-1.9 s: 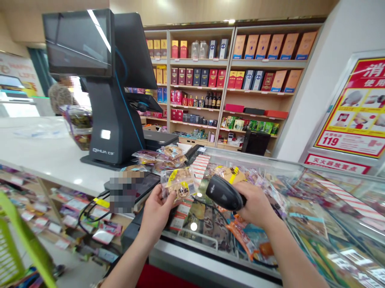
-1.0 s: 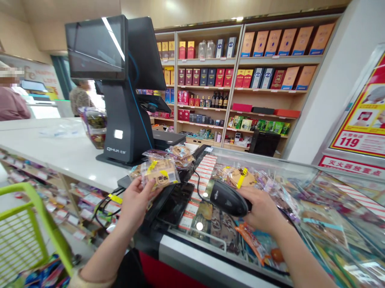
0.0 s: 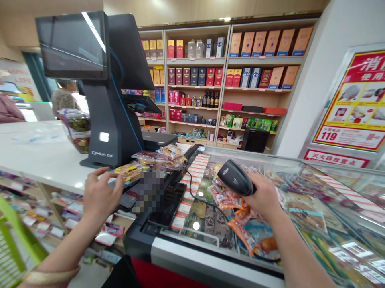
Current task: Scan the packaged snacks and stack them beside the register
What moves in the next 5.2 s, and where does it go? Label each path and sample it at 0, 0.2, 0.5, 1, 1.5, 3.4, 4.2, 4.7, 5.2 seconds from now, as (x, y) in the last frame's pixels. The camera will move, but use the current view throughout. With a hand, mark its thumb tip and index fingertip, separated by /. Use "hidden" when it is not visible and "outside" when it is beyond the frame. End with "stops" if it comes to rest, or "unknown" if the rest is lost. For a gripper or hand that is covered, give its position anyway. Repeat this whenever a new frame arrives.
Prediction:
black handheld barcode scanner: (235, 178) (249, 169) (251, 168) (249, 168) (244, 171) (232, 182) (241, 173) (241, 174) (226, 188)
clear snack packet with yellow label: (217, 173) (217, 173) (225, 174) (226, 174) (206, 165) (129, 169) stops
clear snack packet with purple label: hidden hidden hidden hidden (224, 175) hidden (221, 176) (219, 172) (192, 168)
left hand: (124, 176)/(122, 179) (174, 181)/(175, 178) (220, 180)/(219, 169) (228, 185)/(233, 179) (201, 168)/(202, 169) (126, 166)/(115, 165) (223, 188)/(223, 168) (221, 183)/(227, 181) (182, 170)/(194, 167)
right hand: (241, 187)/(238, 182) (249, 178)/(251, 176) (250, 177)/(252, 176) (249, 177)/(251, 176) (246, 180)/(247, 180) (241, 192)/(235, 188) (244, 184)/(243, 178) (244, 184)/(243, 180) (232, 196)/(228, 191)

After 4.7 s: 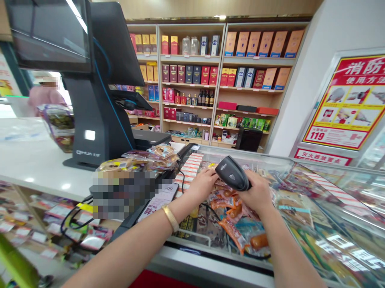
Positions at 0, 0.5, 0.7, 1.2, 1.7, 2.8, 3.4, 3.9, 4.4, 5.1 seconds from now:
black handheld barcode scanner: (233, 174) (218, 188) (216, 189) (217, 189) (225, 181) (235, 170) (225, 179) (227, 177) (229, 177) (234, 171)
clear snack packet with purple label: (212, 172) (183, 168) (182, 169) (149, 163) (132, 156) (131, 155) (131, 155) hidden hidden hidden
clear snack packet with yellow label: hidden (213, 169) (213, 169) (213, 169) (213, 169) (213, 168) (199, 158) (158, 143) (145, 146) (130, 150)
left hand: (214, 182)/(220, 180) (173, 170)/(186, 167) (173, 172)/(185, 169) (140, 169)/(151, 158) (127, 157)/(129, 146) (217, 172)/(211, 167) (198, 163)/(194, 159) (160, 147)/(155, 144) unknown
right hand: (236, 183)/(235, 180) (224, 196)/(220, 190) (223, 199)/(217, 192) (224, 198)/(218, 193) (233, 190)/(227, 186) (239, 180)/(237, 176) (232, 189)/(227, 182) (233, 188)/(228, 179) (236, 187)/(230, 179) (239, 181)/(236, 175)

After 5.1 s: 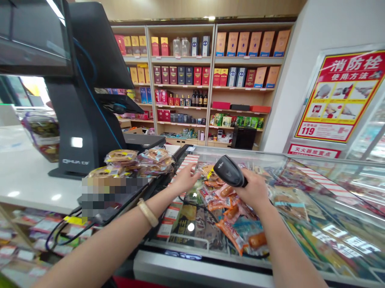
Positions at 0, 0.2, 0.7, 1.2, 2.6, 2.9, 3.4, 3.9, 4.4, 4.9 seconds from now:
black handheld barcode scanner: (229, 171) (229, 171) (228, 172) (219, 180) (226, 174) (233, 169) (232, 169) (233, 169) (272, 183) (225, 223)
clear snack packet with yellow label: (208, 172) (207, 170) (200, 165) (190, 174) (143, 191) (139, 189) stops
clear snack packet with blue label: hidden hidden hidden hidden (205, 172) (205, 172) (212, 171) (193, 161) (187, 181) (189, 201)
left hand: (197, 173)/(197, 165) (209, 176)/(213, 172) (198, 167)/(196, 167) (184, 166)/(180, 173) (138, 182)/(144, 176) (186, 179)/(190, 171) (208, 178)/(210, 174) (192, 168)/(193, 171) (189, 194)/(189, 184) (190, 215)/(190, 204)
right hand: (235, 181)/(232, 175) (234, 181)/(231, 174) (234, 182)/(230, 175) (228, 191)/(222, 184) (232, 185)/(228, 178) (235, 179)/(234, 175) (235, 179)/(233, 174) (235, 178)/(236, 175) (248, 194)/(254, 191) (237, 239)/(229, 226)

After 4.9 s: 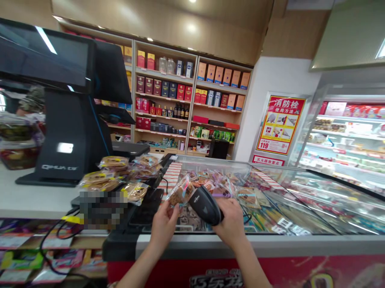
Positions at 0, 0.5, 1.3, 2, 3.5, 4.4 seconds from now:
black handheld barcode scanner: (206, 206) (238, 230) (260, 238) (250, 237) (242, 236) (278, 247)
clear snack packet with blue label: (182, 192) (138, 189) (136, 189) (136, 189) hidden hidden
clear snack packet with purple label: (220, 192) (220, 192) (220, 192) (208, 192) (134, 182) (138, 180)
left hand: (181, 205)/(180, 199) (140, 193)/(142, 187) (220, 210)/(217, 193) (204, 191)/(205, 187) (136, 185)/(145, 180) (231, 196)/(232, 187)
right hand: (213, 214)/(209, 207) (242, 231)/(240, 226) (263, 238)/(260, 229) (255, 238)/(251, 229) (246, 238)/(243, 228) (276, 242)/(275, 232)

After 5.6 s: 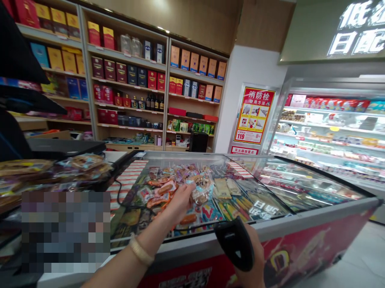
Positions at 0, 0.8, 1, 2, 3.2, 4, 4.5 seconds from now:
black handheld barcode scanner: (235, 242) (187, 231) (212, 217) (230, 186) (219, 190) (175, 204) (171, 206)
clear snack packet with blue label: (202, 187) (151, 204) (105, 195) (40, 197) stops
clear snack packet with blue label: hidden hidden hidden (194, 187) (185, 185) (131, 186) (124, 191)
left hand: (196, 184)/(196, 188) (160, 216)/(159, 204) (117, 203)/(115, 196) (110, 196)/(111, 192) (179, 186)/(185, 182) (140, 196)/(136, 185) (127, 194)/(127, 188)
right hand: (234, 238)/(233, 227) (197, 232)/(190, 225) (215, 222)/(212, 211) (225, 194)/(228, 193) (218, 197)/(219, 193) (180, 210)/(178, 206) (178, 211)/(173, 206)

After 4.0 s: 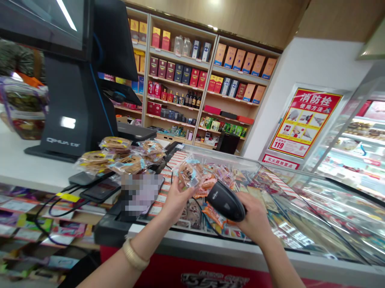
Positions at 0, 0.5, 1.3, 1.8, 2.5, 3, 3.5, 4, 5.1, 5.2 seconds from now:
black handheld barcode scanner: (226, 201) (220, 201) (251, 195) (255, 196) (249, 199) (225, 193) (228, 193) (235, 191) (244, 194) (244, 194)
clear snack packet with blue label: (189, 174) (184, 176) (134, 158) (129, 158) stops
clear snack packet with purple label: hidden hidden hidden (220, 170) (223, 172) (202, 166) (166, 154) (122, 144) (126, 141) (126, 141)
left hand: (197, 185)/(190, 173) (186, 179)/(183, 174) (137, 160)/(144, 154) (221, 175)/(210, 170) (214, 164)/(214, 165) (195, 153)/(195, 155) (152, 142)/(152, 143) (116, 135)/(111, 126) unknown
right hand: (230, 208)/(227, 204) (227, 208)/(222, 202) (253, 203)/(253, 200) (258, 203)/(257, 200) (253, 205)/(251, 199) (236, 202)/(229, 194) (236, 200)/(229, 192) (240, 198)/(237, 191) (250, 200)/(247, 195) (249, 200)/(247, 195)

